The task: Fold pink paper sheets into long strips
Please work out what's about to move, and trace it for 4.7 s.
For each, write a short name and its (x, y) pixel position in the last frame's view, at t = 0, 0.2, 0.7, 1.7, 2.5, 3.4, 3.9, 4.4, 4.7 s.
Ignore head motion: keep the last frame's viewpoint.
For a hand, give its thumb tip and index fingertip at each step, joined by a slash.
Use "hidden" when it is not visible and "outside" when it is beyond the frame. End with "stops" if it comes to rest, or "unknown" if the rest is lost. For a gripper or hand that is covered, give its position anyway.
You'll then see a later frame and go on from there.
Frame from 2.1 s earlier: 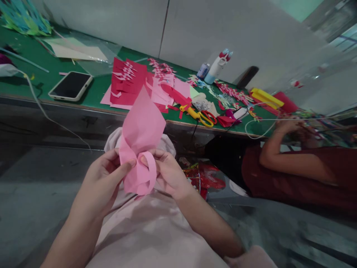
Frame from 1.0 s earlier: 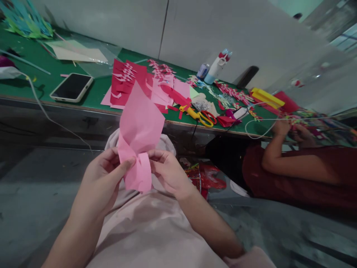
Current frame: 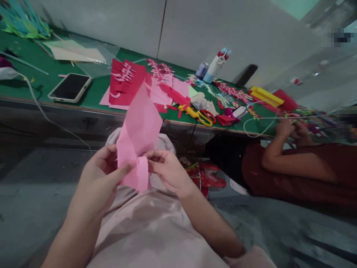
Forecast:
pink paper sheet: (138, 134) (137, 133) (135, 133) (133, 131) (131, 130) (154, 96) (155, 97) (156, 94) (156, 94)
pink paper strip: (143, 171) (143, 170) (155, 170) (149, 172) (160, 167) (166, 113) (161, 110) (156, 97) (162, 104)
left hand: (138, 160)/(127, 150) (138, 160)/(127, 150) (137, 160)/(127, 150) (134, 159)/(124, 149) (131, 156)/(120, 148) (135, 93)/(133, 96) (147, 112)/(151, 113) (145, 90)/(146, 91) (160, 80)/(156, 90)
right hand: (142, 162)/(143, 160) (142, 162)/(143, 158) (140, 162)/(143, 160) (141, 168)/(142, 163) (145, 164)/(148, 165) (165, 98)/(165, 104) (164, 98)/(165, 104) (166, 87)/(165, 88) (163, 70)/(157, 67)

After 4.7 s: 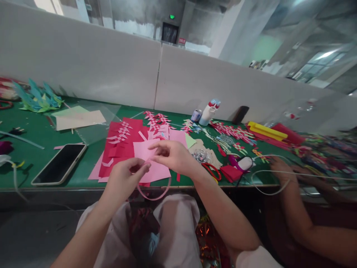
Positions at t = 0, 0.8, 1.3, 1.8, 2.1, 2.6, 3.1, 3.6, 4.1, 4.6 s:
pink paper strip: (153, 198) (136, 205) (123, 183) (126, 184) (128, 184) (148, 219) (154, 211) (159, 214) (159, 211) (163, 201)
left hand: (151, 165)/(148, 170) (132, 165)/(133, 165) (108, 162)/(108, 161) (111, 167)/(110, 167) (114, 169)/(112, 171) (145, 191)/(144, 191) (156, 203)/(156, 205) (158, 206)/(158, 209) (166, 207)/(159, 212) (166, 215)/(160, 221)
right hand: (154, 156)/(148, 151) (133, 211)/(137, 206) (146, 213)/(151, 200) (157, 206)/(158, 197) (160, 204)/(156, 203) (150, 204)/(148, 200) (151, 195)/(153, 187) (155, 194)/(157, 193) (158, 189)/(159, 191) (165, 183)/(166, 184)

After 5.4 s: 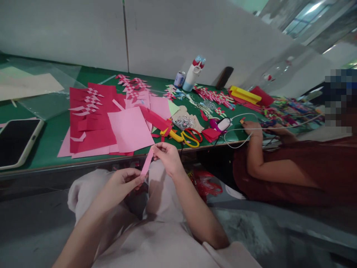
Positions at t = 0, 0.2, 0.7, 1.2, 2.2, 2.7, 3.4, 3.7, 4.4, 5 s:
pink paper sheet: (131, 130) (131, 130) (131, 130) (132, 130) (100, 141) (98, 137) stops
pink paper strip: (147, 163) (147, 163) (144, 155) (146, 124) (140, 109) (146, 117) stops
pink paper strip: (118, 106) (118, 106) (118, 106) (118, 106) (118, 106) (127, 114) (126, 131) (133, 152) (136, 157) (135, 159)
left hand: (146, 177)/(144, 182) (146, 177)/(142, 184) (140, 164)/(137, 168) (119, 139)/(116, 147) (81, 151)/(78, 159) (110, 142)/(112, 145) (115, 130)/(121, 139) (114, 132)/(118, 137) (132, 150)/(131, 155) (135, 151)/(133, 160)
right hand: (150, 147)/(152, 149) (150, 148)/(153, 150) (149, 138)/(152, 141) (148, 114)/(151, 118) (144, 110)/(143, 112) (135, 113)/(137, 116) (126, 130)/(125, 133) (130, 153)/(128, 150) (135, 157)/(137, 160) (132, 158)/(136, 161)

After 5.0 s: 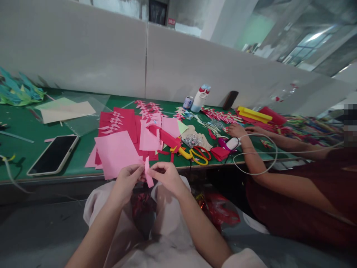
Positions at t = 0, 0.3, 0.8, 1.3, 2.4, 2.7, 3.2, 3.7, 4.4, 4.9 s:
pink paper strip: (148, 173) (148, 172) (150, 178) (151, 182) (148, 183) (145, 182) (149, 169) (151, 166) (151, 166) (152, 152)
left hand: (149, 165)/(146, 173) (150, 167)/(147, 174) (150, 167)/(148, 177) (154, 172)/(148, 181) (155, 177)/(149, 180) (153, 176)/(149, 179) (147, 176)/(144, 180) (145, 176)/(145, 178) (144, 174)/(142, 181) (146, 156)/(139, 166)
right hand: (147, 171)/(149, 174) (147, 170)/(149, 173) (147, 173)/(149, 177) (149, 167)/(149, 168) (150, 165)/(152, 167) (151, 165)/(151, 164) (158, 159)/(158, 159) (161, 156)/(162, 157) (159, 157)/(160, 158) (162, 143)/(162, 146)

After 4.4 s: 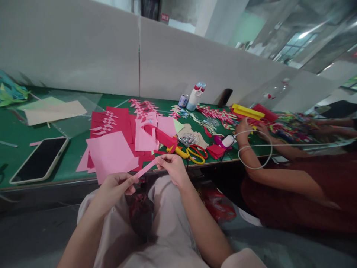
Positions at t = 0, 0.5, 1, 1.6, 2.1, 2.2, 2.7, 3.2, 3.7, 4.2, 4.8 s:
pink paper strip: (147, 168) (148, 153) (135, 142) (131, 141) (133, 145) stops
pink paper strip: hidden hidden (148, 130) (129, 133) (138, 167) (137, 169) (133, 175) (139, 182) (140, 179) (137, 185) (137, 191)
left hand: (140, 177)/(138, 184) (142, 157)/(134, 168) (134, 148)/(129, 159) (131, 140)/(136, 149) (126, 149)/(127, 150) (125, 151)/(126, 152) (121, 156)/(124, 157) unknown
right hand: (155, 158)/(156, 159) (158, 143)/(158, 146) (147, 133)/(149, 133) (137, 140)/(138, 140) (143, 173)/(140, 173) (146, 177)/(142, 175) (145, 189)/(144, 189) (135, 182)/(139, 173) (135, 179)/(141, 166) (136, 175)/(138, 170) (137, 173)/(138, 177)

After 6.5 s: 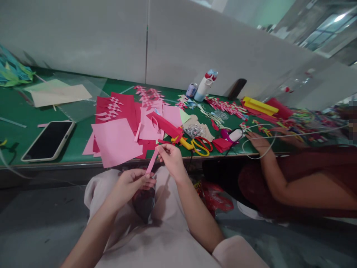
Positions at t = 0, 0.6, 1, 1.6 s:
pink paper strip: (152, 163) (148, 161) (149, 163) (146, 170)
left hand: (154, 175)/(153, 177) (140, 163)/(149, 171) (131, 158)/(143, 164) (139, 163)/(139, 166)
right hand: (156, 145)/(157, 150) (162, 146)/(161, 150) (165, 165)/(161, 168) (160, 180)/(157, 184)

